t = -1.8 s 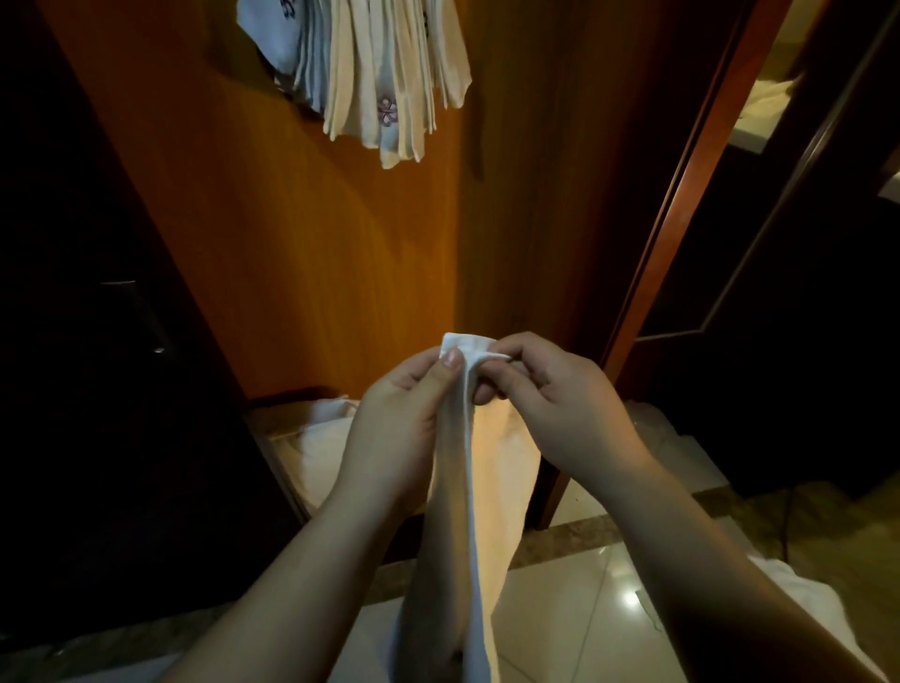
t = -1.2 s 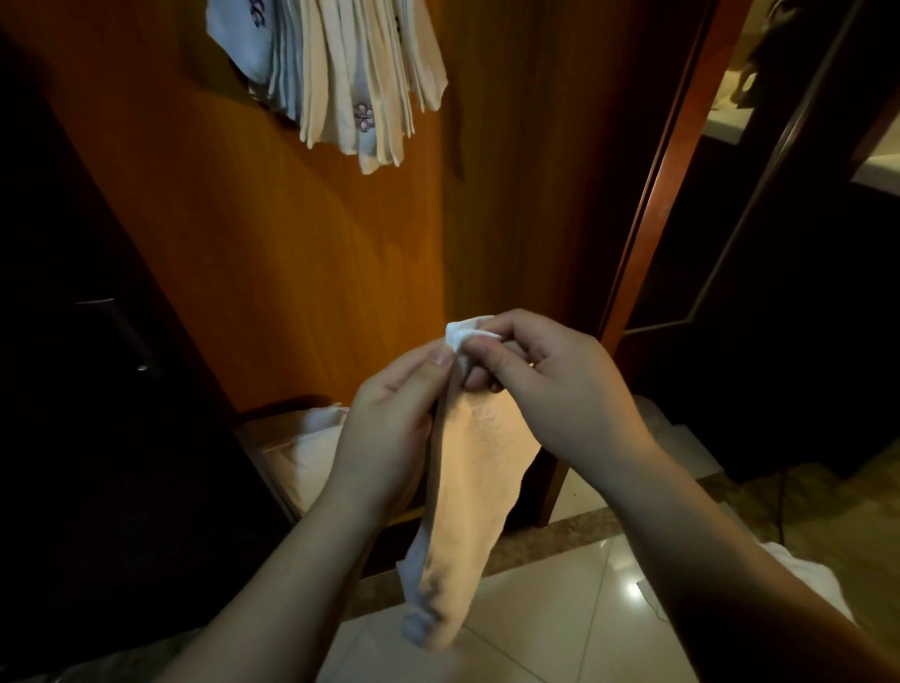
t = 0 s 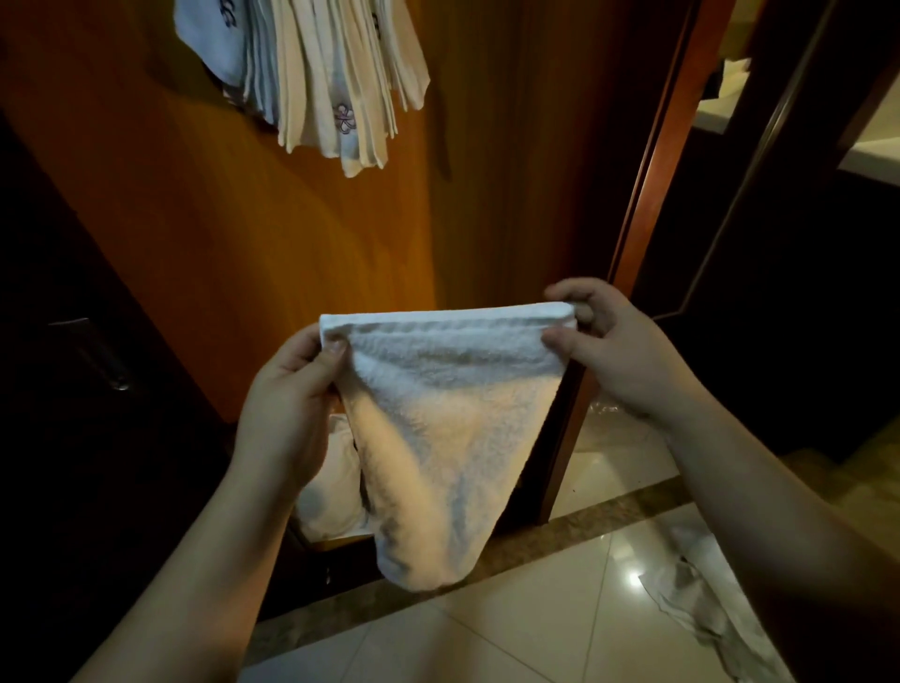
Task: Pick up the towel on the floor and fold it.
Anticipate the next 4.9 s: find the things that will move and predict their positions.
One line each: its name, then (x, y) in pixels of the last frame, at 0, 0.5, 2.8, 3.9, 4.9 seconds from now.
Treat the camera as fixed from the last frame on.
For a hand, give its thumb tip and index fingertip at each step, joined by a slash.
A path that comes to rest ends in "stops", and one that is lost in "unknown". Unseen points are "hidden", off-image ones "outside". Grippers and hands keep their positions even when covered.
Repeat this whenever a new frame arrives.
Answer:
white hand towel with flower emblem: (443, 430) (458, 409) hidden (498, 501) (462, 418)
left hand: (341, 341)/(363, 330) (337, 304)/(356, 289) unknown
right hand: (534, 329)/(543, 290) (582, 254)/(562, 256) unknown

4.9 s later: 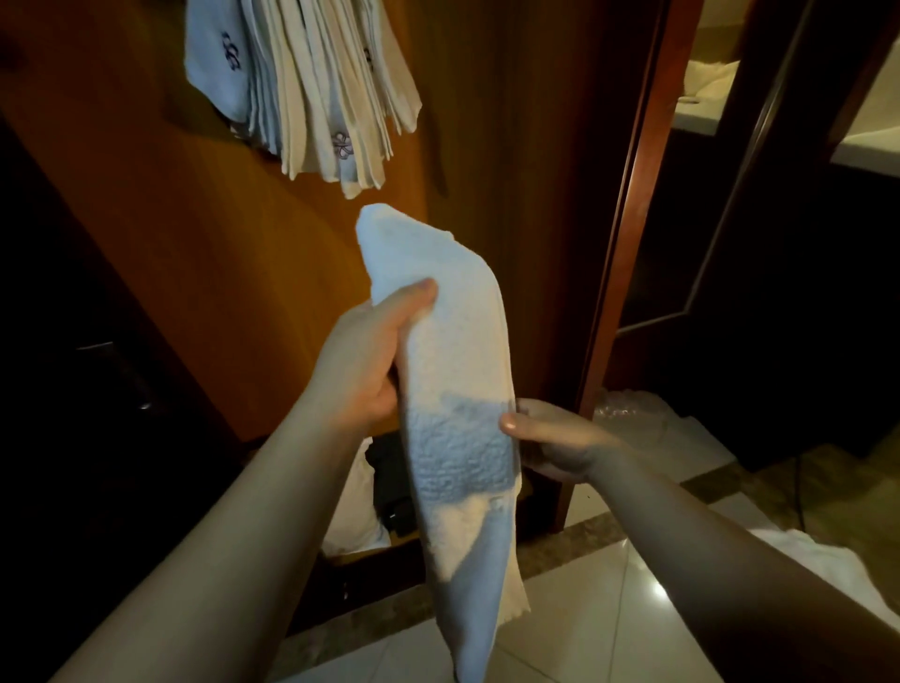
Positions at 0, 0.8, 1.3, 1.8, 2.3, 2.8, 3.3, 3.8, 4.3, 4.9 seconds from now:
white hand towel with flower emblem: (457, 415) (446, 373) (450, 393) (471, 397) (509, 306) (496, 208) (499, 232) (505, 218) (501, 224) (454, 273)
left hand: (440, 284)/(422, 291) (424, 198)/(395, 212) (435, 174)/(413, 180) (456, 180)/(433, 198) (425, 267)/(437, 281) (466, 298)/(454, 285) (403, 282)/(404, 265) (406, 315)/(399, 304) (363, 383)/(361, 379) (288, 371)/(292, 355)
right hand: (490, 422)/(451, 418) (478, 374)/(460, 369) (455, 389)/(435, 408) (509, 404)/(458, 411) (533, 231)/(483, 262) (484, 167)/(472, 235) (516, 192)/(514, 226) (521, 165)/(524, 195) (562, 154)/(558, 183) (567, 206)/(533, 222)

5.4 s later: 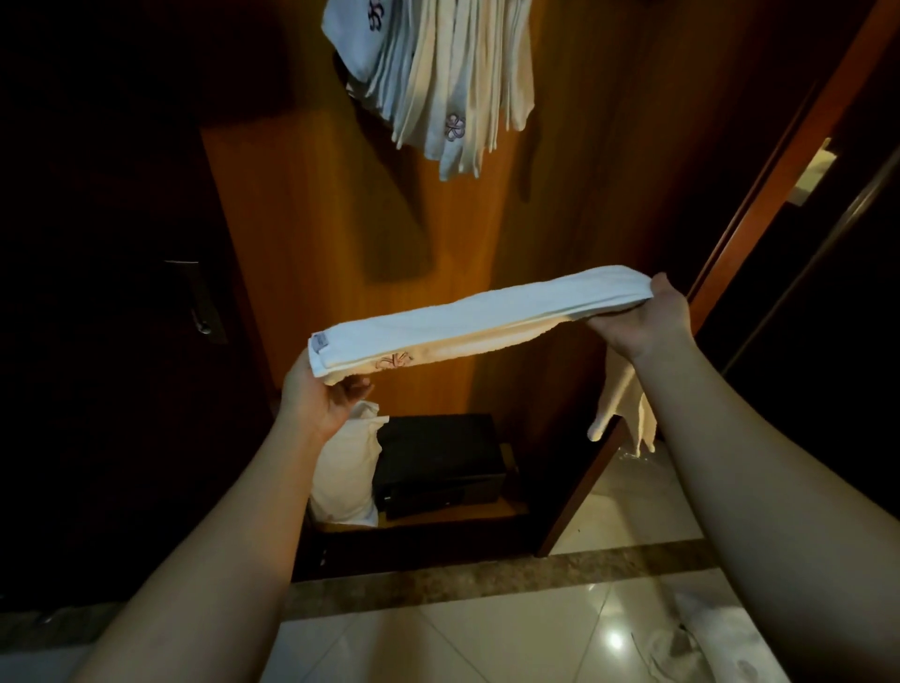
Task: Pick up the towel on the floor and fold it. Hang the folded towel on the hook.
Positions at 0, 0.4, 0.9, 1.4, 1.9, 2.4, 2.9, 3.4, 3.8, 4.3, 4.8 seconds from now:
white hand towel with flower emblem: (527, 307) (532, 304) (535, 321) (546, 217) (564, 122) (522, 45) outside outside outside outside outside
left hand: (323, 340)/(352, 341) (336, 342)/(343, 335) (360, 374)/(356, 370) (440, 433)/(433, 410) (504, 236)/(557, 250) (415, 63)/(439, 67) outside outside outside outside outside
right hand: (641, 269)/(608, 286) (652, 273)/(618, 289) (649, 283)/(603, 286) (630, 187)/(575, 195) (627, 65)/(583, 101) outside/(591, 38) outside outside outside outside outside

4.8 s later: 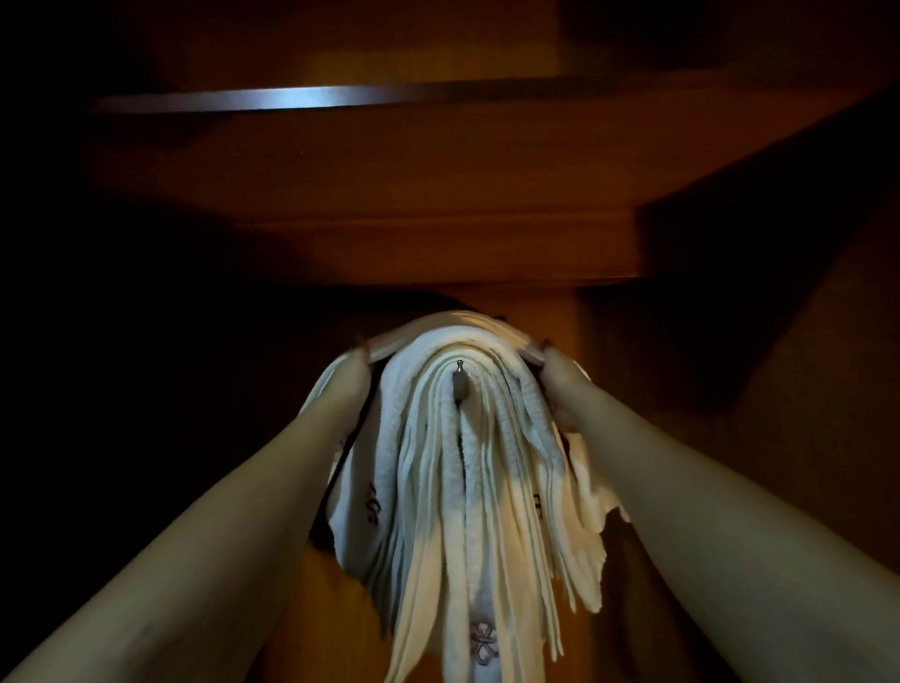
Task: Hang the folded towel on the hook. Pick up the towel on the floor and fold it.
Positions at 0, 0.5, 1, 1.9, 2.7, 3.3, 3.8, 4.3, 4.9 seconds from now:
white hand towel with flower emblem: (457, 320) (444, 321) outside stops
left hand: (360, 330)/(395, 354) (338, 396)/(361, 429) (318, 635)/(344, 640) unknown
right hand: (537, 340)/(511, 363) (578, 388)/(565, 412) (620, 663)/outside unknown

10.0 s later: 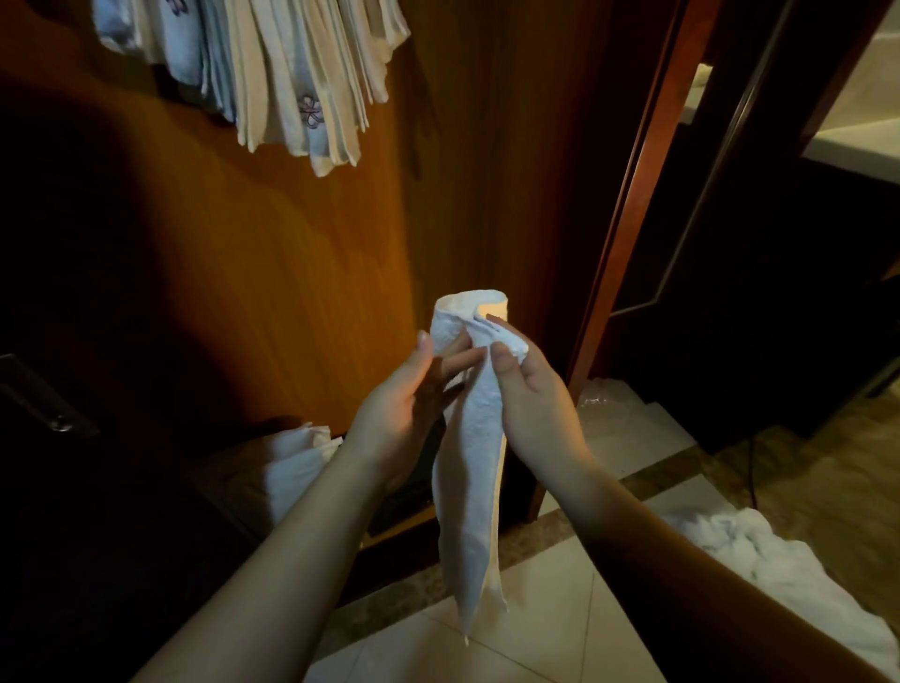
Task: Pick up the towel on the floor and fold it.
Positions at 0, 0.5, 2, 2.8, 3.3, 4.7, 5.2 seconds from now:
white hand towel with flower emblem: (472, 444) (496, 460) (507, 422) (500, 394) (500, 420) (495, 448) hidden
left hand: (434, 337)/(487, 350) (426, 374)/(386, 283) (410, 256)/(427, 244) (427, 243)/(443, 253) (400, 235)/(429, 263) (448, 370)/(482, 376) unknown
right hand: (495, 339)/(484, 310) (534, 276)/(498, 281) (657, 218)/(614, 241) (663, 219)/(610, 243) (651, 236)/(605, 255) (525, 373)/(482, 373) unknown

